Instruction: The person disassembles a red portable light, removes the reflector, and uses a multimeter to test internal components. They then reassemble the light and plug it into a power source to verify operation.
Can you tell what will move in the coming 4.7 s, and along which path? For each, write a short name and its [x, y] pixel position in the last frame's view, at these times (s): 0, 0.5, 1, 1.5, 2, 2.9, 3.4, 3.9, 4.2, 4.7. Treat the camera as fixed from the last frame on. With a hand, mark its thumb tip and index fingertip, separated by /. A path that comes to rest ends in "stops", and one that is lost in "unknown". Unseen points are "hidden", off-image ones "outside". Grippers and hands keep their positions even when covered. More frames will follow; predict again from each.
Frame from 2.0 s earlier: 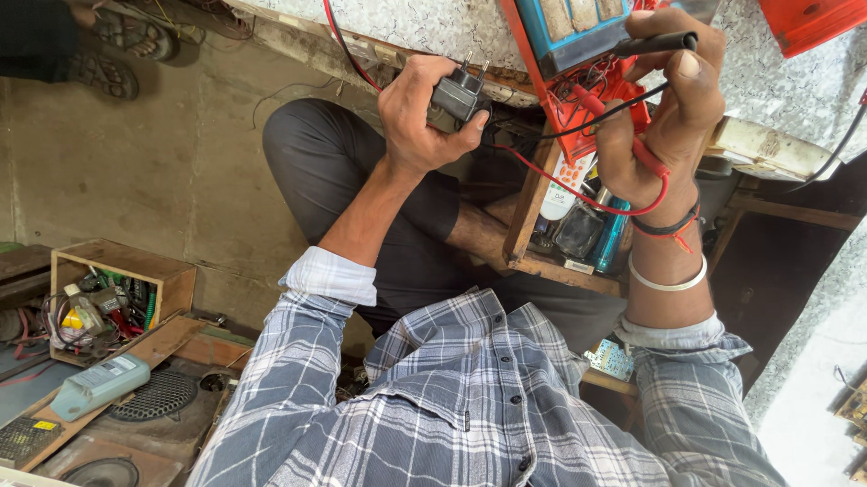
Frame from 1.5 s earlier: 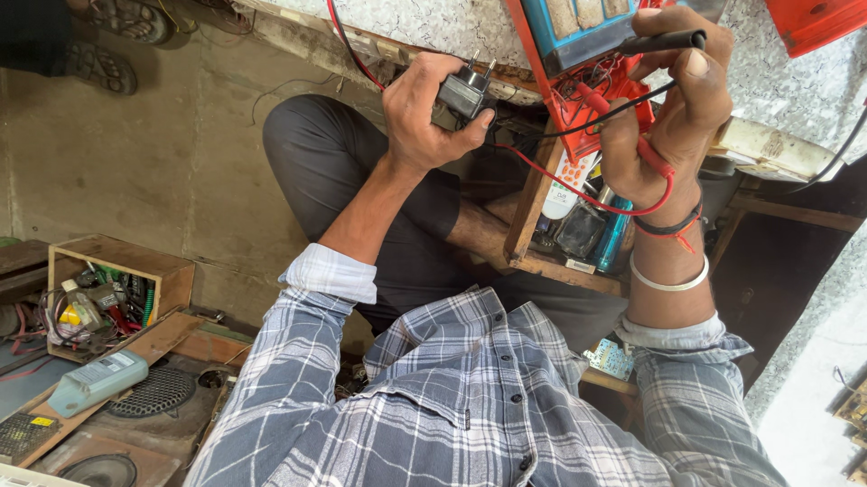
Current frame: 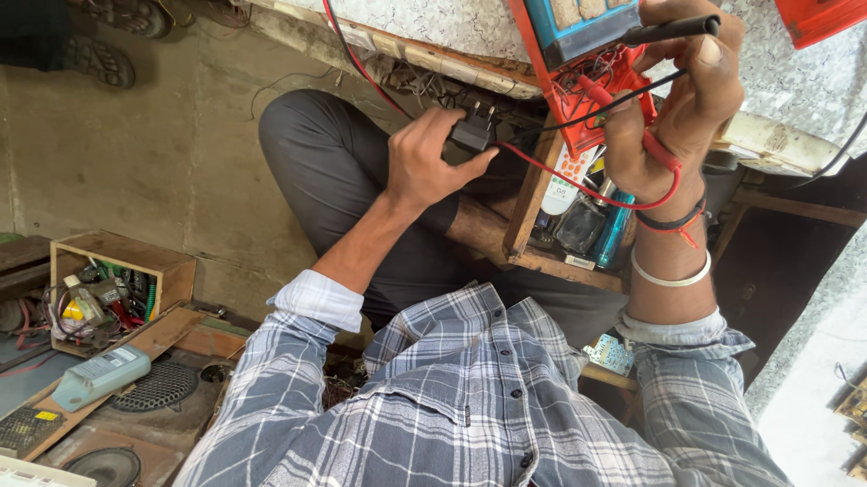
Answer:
black two-pin plug adapter: [471, 133] [479, 121] [480, 110] stops
black multimeter probe: [673, 30] [671, 32] [677, 29] [673, 29] [678, 30] [682, 26] [677, 28] [674, 36] [675, 34] [668, 58]
left hand: [492, 148]/[462, 116] [495, 139]/[468, 98] [497, 131]/[464, 93] stops
right hand: [636, 92]/[710, 46] [633, 91]/[707, 45] [642, 91]/[716, 44] [635, 91]/[712, 45] [632, 92]/[708, 43] [630, 88]/[711, 43] [639, 93]/[715, 41] [634, 95]/[712, 46] [638, 97]/[713, 45] [613, 71]/outside

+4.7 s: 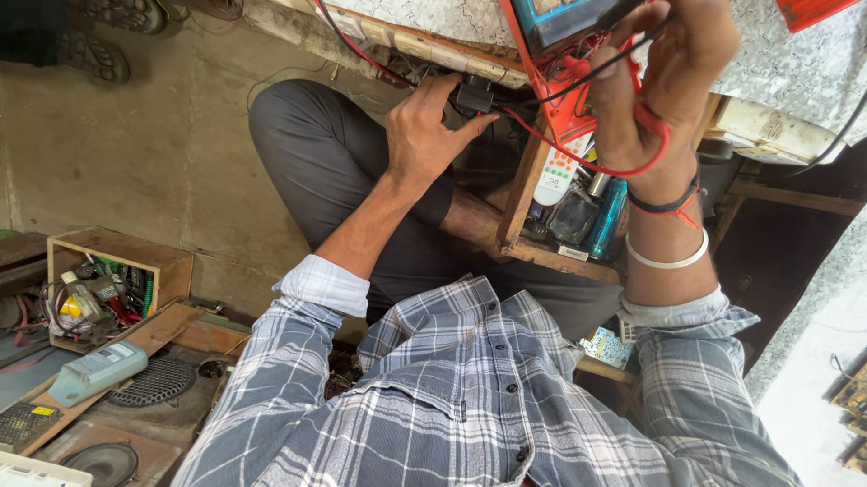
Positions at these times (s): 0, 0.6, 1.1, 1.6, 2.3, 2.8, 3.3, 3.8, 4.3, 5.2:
red multimeter probe: [641, 115] [682, 137] [705, 248] [628, 185] stops
black multimeter probe: [646, 24] [625, 48] [681, 162] [631, 162] [636, 145] stops
red portable light body with blue battery: [572, 41] [572, 41] [572, 41] [572, 41] [590, 71] [577, 66] [576, 65] [598, 84] [595, 77] [622, 69]
small green circuit board: hidden [593, 103] [593, 103] [593, 103] [593, 103] [593, 103] [593, 103] [614, 88] [633, 75] [654, 62]
left hand: [492, 117]/[458, 79] [489, 116]/[456, 78] [488, 124]/[459, 76] [500, 107]/[491, 73] [542, 114]/[523, 105] [525, 125]/[543, 100] [529, 129]/[533, 107] [572, 96]/[606, 57] [599, 92]/[619, 50] [628, 98]/[629, 64]
right hand: [603, 54]/outside [659, 51]/[657, 31] [681, 218]/[721, 175] [600, 189]/[612, 152] [653, 132]/[676, 115] [582, 163]/[564, 134] [586, 157]/[573, 127] [578, 136]/[598, 93] [632, 94]/[657, 88] [649, 78]/[666, 79]

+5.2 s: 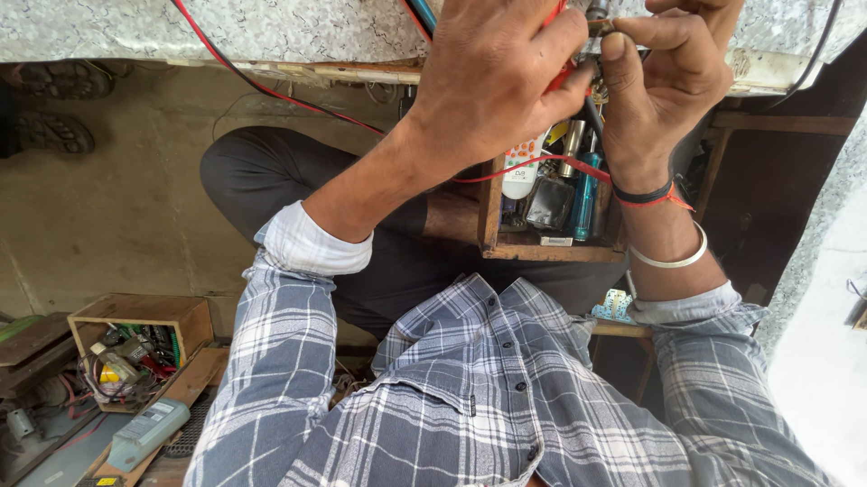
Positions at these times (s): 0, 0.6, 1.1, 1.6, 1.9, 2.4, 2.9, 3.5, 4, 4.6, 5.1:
red portable light body with blue battery: [555, 54] [545, 99] [543, 99] [544, 96] [546, 103] [544, 108] outside outside outside outside outside
small green circuit board: [597, 26] [598, 35] [580, 56] [592, 43] [597, 29] [591, 29] [563, 28] [555, 34] [551, 48] [549, 42] [556, 31]
left hand: [578, 68]/[570, 35] [572, 47]/[583, 21] [578, 39]/[553, 41] [566, 53]/[578, 30] [565, 65]/[576, 43] [545, 72]/[564, 53] [544, 70]/[553, 62] [541, 70]/[551, 59] [540, 59]/[548, 44] [532, 98]/[535, 68] [540, 119]/[540, 36]
right hand: [599, 38]/[619, 34] [604, 45]/[612, 48] [612, 48]/[616, 53] [584, 58]/[605, 48] [583, 69]/[631, 13] [577, 69]/[614, 17] [576, 61]/[574, 4] [560, 47]/[563, 16] [540, 74]/[556, 30] [548, 56]/[555, 30] [567, 35]/[563, 22]

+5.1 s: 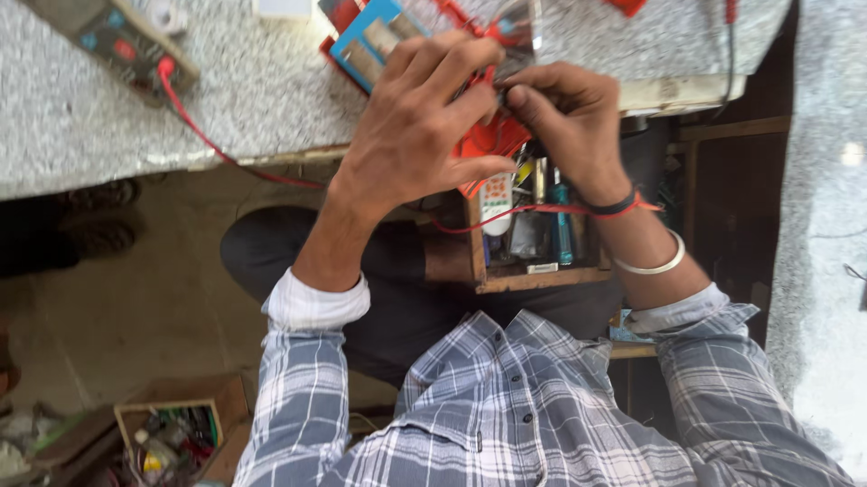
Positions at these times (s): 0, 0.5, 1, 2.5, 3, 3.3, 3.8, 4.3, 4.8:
red portable light body with blue battery: [420, 68] [502, 129] [495, 125] [492, 125] [471, 109] [479, 129] [475, 136] [474, 135] [472, 126]
silver cone reflector: [515, 23] [515, 23] hidden hidden [550, 107] [511, 145] [485, 154] stops
left hand: [501, 166]/[482, 101] [480, 131]/[477, 97] [473, 114]/[481, 98] [461, 103]/[473, 99] [455, 104]/[444, 85] [457, 127]/[462, 110] [458, 129]/[458, 121] [451, 144]/[455, 129] [435, 141]/[434, 136]
right hand: [513, 93]/[509, 84] [516, 90]/[518, 81] [524, 89]/[515, 75] [553, 59]/[545, 81] [567, 154]/[588, 83] [536, 130]/[556, 124] [504, 144]/[526, 138] [511, 138]/[530, 130] [526, 138]/[529, 132]

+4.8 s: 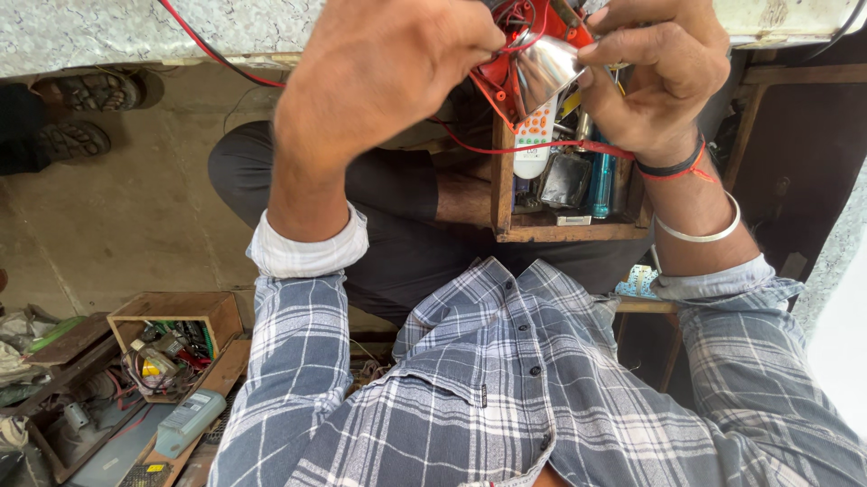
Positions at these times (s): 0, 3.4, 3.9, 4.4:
red portable light body with blue battery: [504, 41] [496, 7] outside outside

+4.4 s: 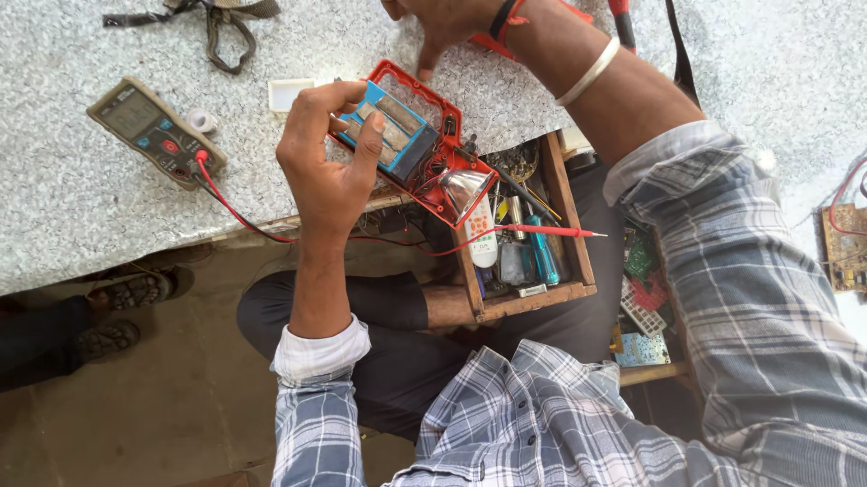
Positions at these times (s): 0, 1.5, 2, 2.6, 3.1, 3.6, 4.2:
metal tweezers: hidden hidden hidden hidden hidden [497, 192] [477, 187]
left hand: [379, 113]/[362, 91] [407, 214]/[455, 126] [430, 241]/[426, 148] [409, 272]/[452, 123] [391, 175]/[393, 174] [454, 173]/[448, 160] [470, 208]/[465, 186]
right hand: [411, 49]/[406, 18] [422, 415]/[342, 324] [468, 298]/[396, 194] [445, 351]/[410, 269] [440, 263]/[439, 227] [516, 170]/[515, 168] [486, 177]/[488, 170]

